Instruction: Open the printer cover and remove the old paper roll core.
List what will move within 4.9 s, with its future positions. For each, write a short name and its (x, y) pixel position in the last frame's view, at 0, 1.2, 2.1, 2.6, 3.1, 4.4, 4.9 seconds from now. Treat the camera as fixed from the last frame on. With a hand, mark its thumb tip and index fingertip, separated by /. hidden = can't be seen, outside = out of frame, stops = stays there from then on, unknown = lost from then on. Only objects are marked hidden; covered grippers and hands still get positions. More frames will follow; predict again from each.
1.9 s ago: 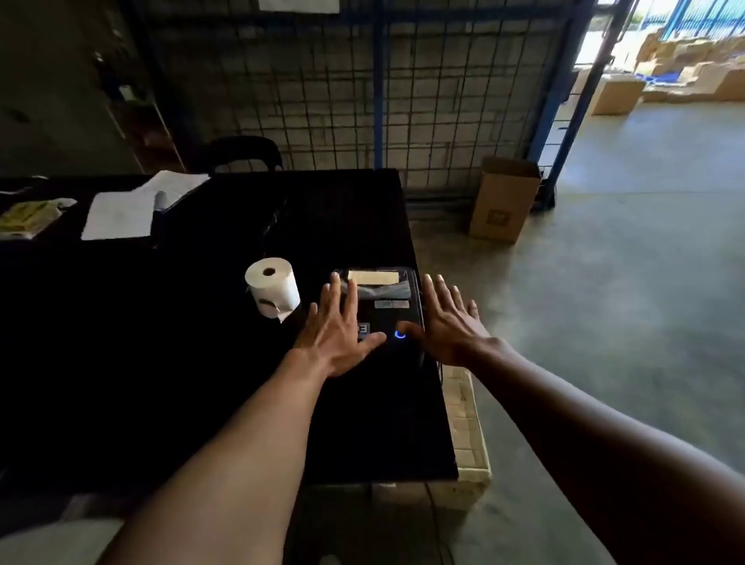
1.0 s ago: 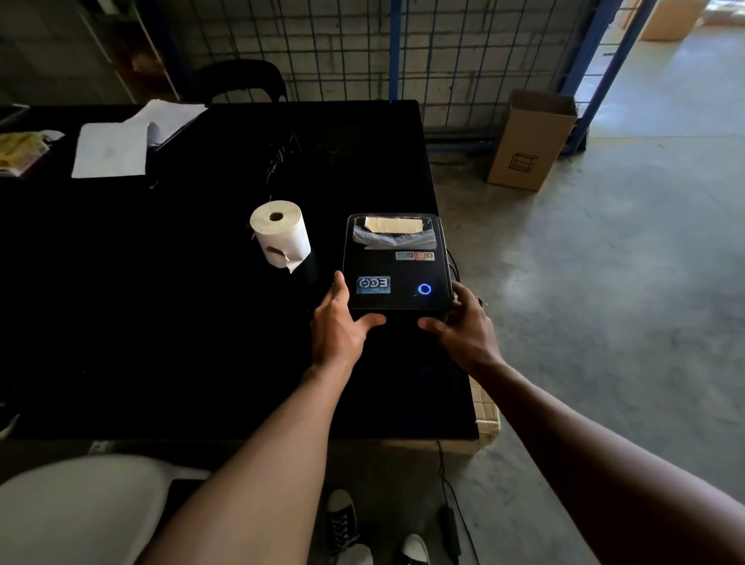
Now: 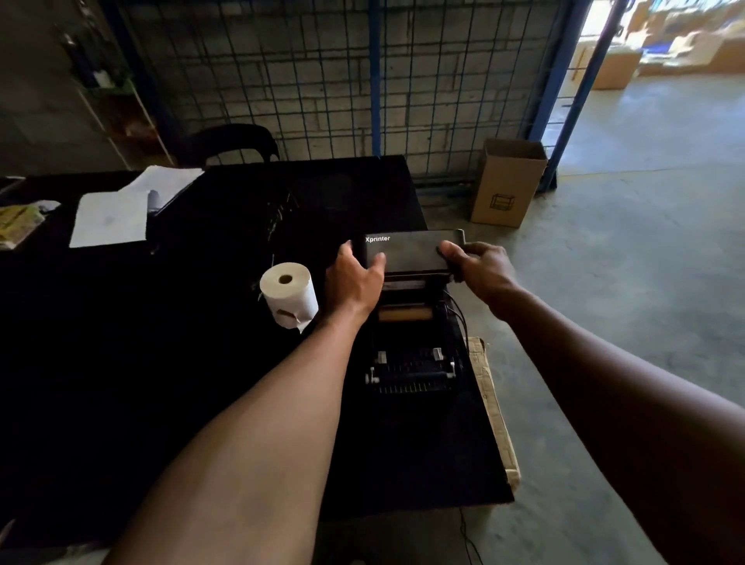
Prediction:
black printer cover: (412, 253) (405, 225) (403, 232) stops
brown cardboard core: (405, 313) (405, 313) (405, 312) (405, 312) (407, 275) (255, 388) (240, 359)
black holder end plate: hidden hidden hidden hidden (437, 262) (290, 365) (309, 359)
black holder end plate: hidden hidden hidden hidden (372, 262) (210, 373) (195, 357)
left hand: (382, 250)/(351, 241) (363, 206)/(353, 224) (383, 320)/(372, 296) (386, 318)/(374, 311) (379, 263)/(383, 277) (246, 380)/(233, 376) (233, 353)/(220, 354)
right hand: (438, 237)/(447, 255) (442, 204)/(441, 225) (439, 318)/(434, 298) (431, 317)/(428, 303) (436, 270)/(434, 274) (288, 376)/(288, 380) (301, 375)/(314, 378)

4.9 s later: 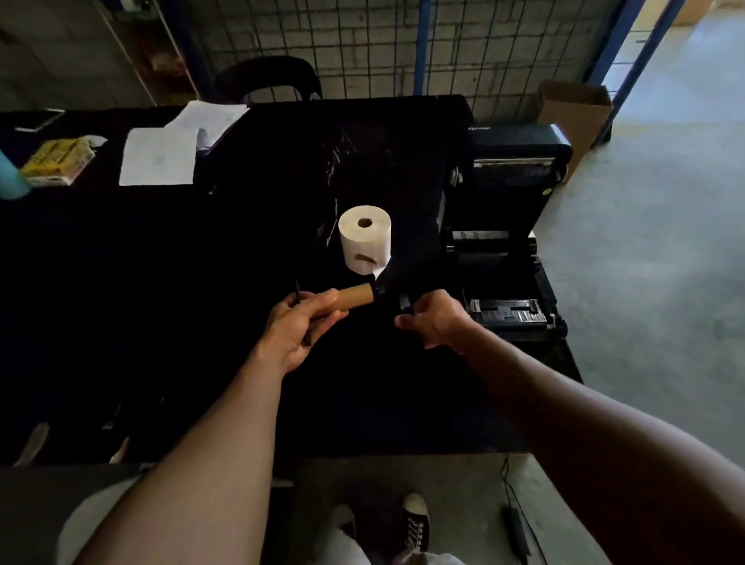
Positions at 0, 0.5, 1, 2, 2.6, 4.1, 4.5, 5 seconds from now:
brown cardboard core: (343, 299) (323, 324) (328, 311) (301, 318) (327, 308) (333, 352) stops
black holder spindle: (377, 290) (358, 318) (364, 310) (359, 316) hidden hidden hidden hidden
black holder end plate: (404, 304) (403, 325) hidden hidden hidden hidden hidden hidden
black holder end plate: (299, 296) (284, 321) (292, 302) (264, 312) (290, 311) hidden hidden hidden
left hand: (336, 293)/(321, 294) (318, 317)/(305, 316) (326, 302)/(317, 300) (298, 312)/(290, 311) (322, 299)/(322, 304) (308, 359)/(299, 338) (302, 342)/(295, 330) (312, 282)/(313, 272)
right hand: (397, 320)/(409, 323) (383, 351)/(400, 331) (363, 312)/(365, 313) (366, 321)/(363, 320) (339, 300)/(338, 306) (322, 371)/(347, 355) (332, 350)/(351, 349) (390, 255)/(393, 262)

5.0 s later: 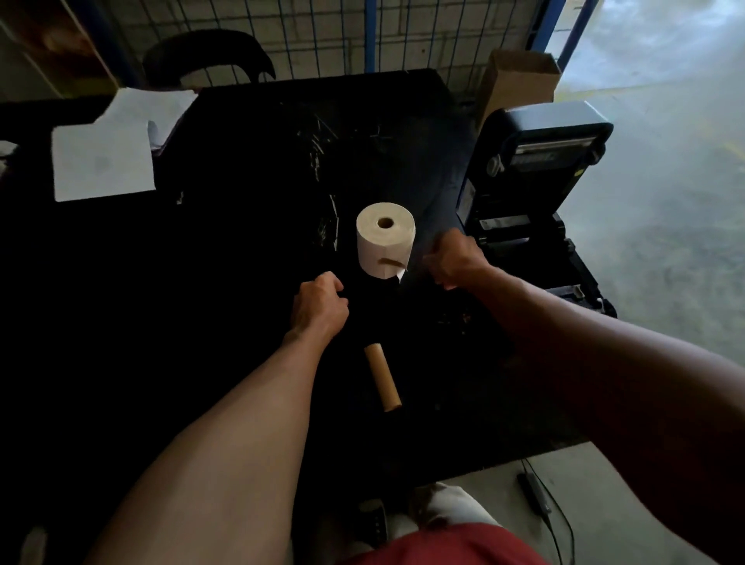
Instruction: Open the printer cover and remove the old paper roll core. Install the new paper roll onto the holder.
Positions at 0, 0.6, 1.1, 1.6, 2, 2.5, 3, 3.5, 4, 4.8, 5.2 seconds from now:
white paper roll: (385, 240) (385, 236) (387, 233) (394, 236) (405, 225) (425, 251) (469, 252) (404, 272) (380, 275) (407, 259) (488, 245)
brown tape strip: (391, 262) (391, 264) (395, 250) (400, 232) (420, 204) (431, 221) (485, 198) (448, 261) (426, 299) (427, 310) (427, 310)
left hand: (340, 297)/(337, 285) (422, 275)/(341, 240) (398, 263)/(360, 234) (390, 250)/(381, 213) (411, 222)/(375, 182) (411, 227)/(406, 220) (462, 229)/(439, 224) (395, 250)/(385, 255) (363, 256)/(369, 260) (400, 232)/(392, 230) (482, 207)/(470, 215)
right hand: (430, 259)/(432, 265) (379, 222)/(378, 192) (383, 216)/(383, 197) (412, 207)/(393, 226) (416, 217)/(404, 224) (429, 265)/(450, 200) (494, 186)/(493, 191) (445, 267)/(437, 275) (428, 312)/(421, 312) (430, 221)/(431, 232) (508, 230)/(502, 221)

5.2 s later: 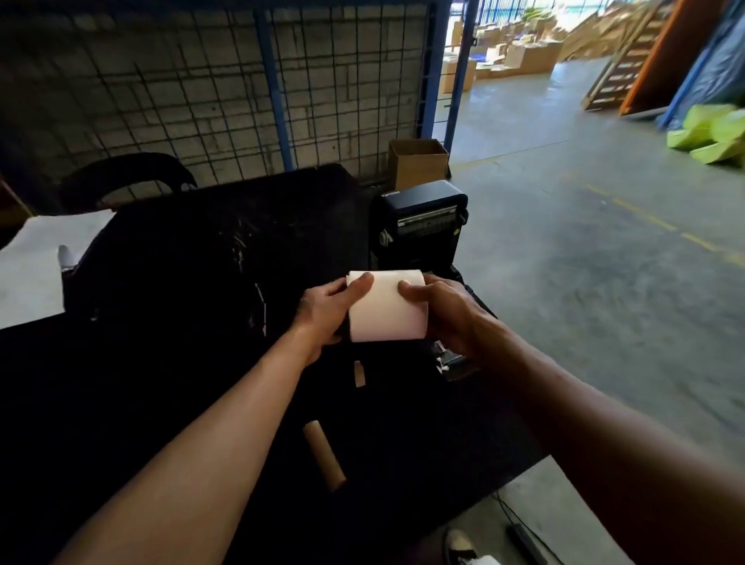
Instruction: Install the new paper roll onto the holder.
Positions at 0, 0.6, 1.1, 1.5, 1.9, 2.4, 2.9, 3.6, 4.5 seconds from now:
white paper roll: (388, 305) (412, 301) (335, 377) (268, 425) (252, 422) (259, 407) (260, 406) (272, 396) (277, 393)
black holder spindle: hidden hidden hidden hidden (375, 401) (344, 378) (332, 368) (315, 370) (311, 374)
left hand: (371, 276)/(368, 283) (400, 286)/(398, 301) (309, 349)/(317, 367) (231, 405)/(243, 412) (204, 411)/(229, 406) (222, 386)/(237, 395) (221, 383)/(239, 391) (230, 376)/(258, 378) (234, 382)/(261, 379)
right hand: (399, 290)/(395, 283) (421, 283)/(416, 283) (341, 356)/(338, 348) (370, 433)/(374, 426) (371, 448)/(376, 430) (370, 384)/(347, 372) (359, 364)/(337, 364) (300, 385)/(293, 372) (322, 361)/(318, 377)

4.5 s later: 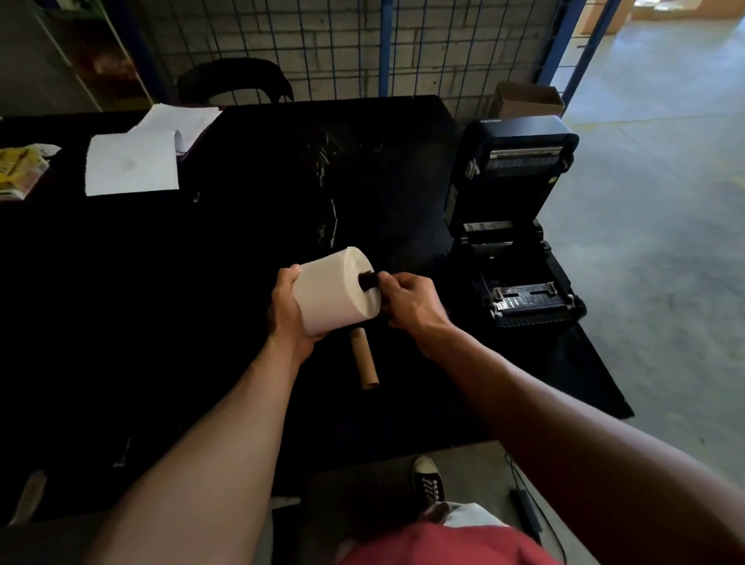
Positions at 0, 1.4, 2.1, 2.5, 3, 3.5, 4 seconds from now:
white paper roll: (335, 290) (335, 295) (344, 292) (361, 288) (399, 288) (423, 282) (413, 289)
black holder end plate: hidden (417, 295) (378, 279) (401, 298) hidden hidden hidden
left hand: (302, 269)/(324, 274) (304, 272)/(322, 280) (320, 258)/(334, 270) (336, 256)/(338, 280) (384, 254)/(382, 277) (350, 250)/(376, 281) (339, 350)/(324, 349)
right hand: (381, 271)/(374, 286) (412, 314)/(411, 303) (377, 301)/(383, 278) (391, 261)/(391, 281) (418, 244)/(425, 276) (440, 245)/(450, 276) (430, 252)/(442, 280)

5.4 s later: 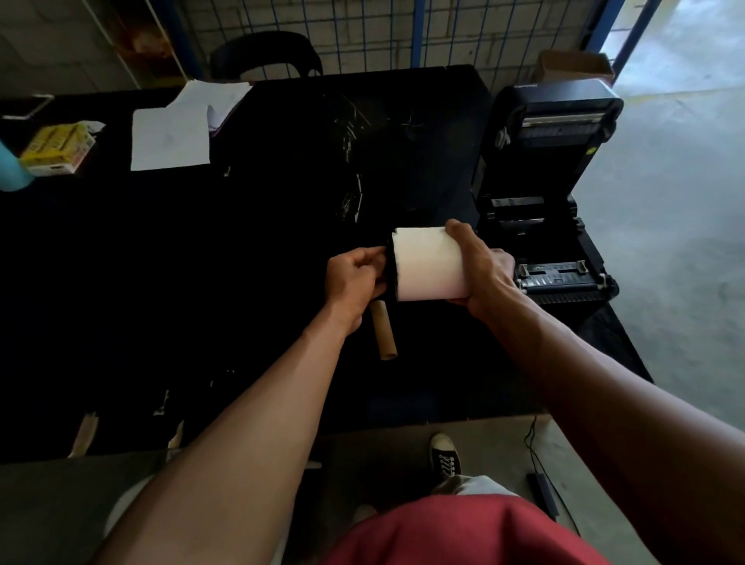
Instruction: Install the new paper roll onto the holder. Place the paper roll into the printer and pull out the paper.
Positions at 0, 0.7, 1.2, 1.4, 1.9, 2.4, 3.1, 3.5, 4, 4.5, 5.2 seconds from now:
white paper roll: (432, 263) (430, 264) (426, 249) (425, 245) (461, 237) (559, 199) (553, 216) (551, 216) (546, 221) stops
black holder end plate: (391, 267) (392, 263) (386, 239) (379, 234) (413, 219) (512, 189) (512, 212) (510, 212) (506, 221) stops
left hand: (380, 258)/(387, 247) (382, 264)/(381, 257) (402, 228)/(395, 234) (408, 220)/(392, 225) (443, 208)/(426, 217) (552, 172)/(534, 186) (542, 202)/(531, 207) (540, 200)/(522, 207) (538, 211)/(516, 212) (544, 231)/(527, 239) (552, 281)/(532, 278)
right hand: (444, 220)/(462, 252) (440, 221)/(449, 244) (440, 204)/(458, 236) (452, 194)/(458, 229) (488, 223)/(490, 226) (586, 186)/(582, 186) (583, 208)/(578, 202) (574, 205)/(575, 201) (566, 215)/(566, 214) (569, 229)/(578, 230) (576, 295)/(568, 283)

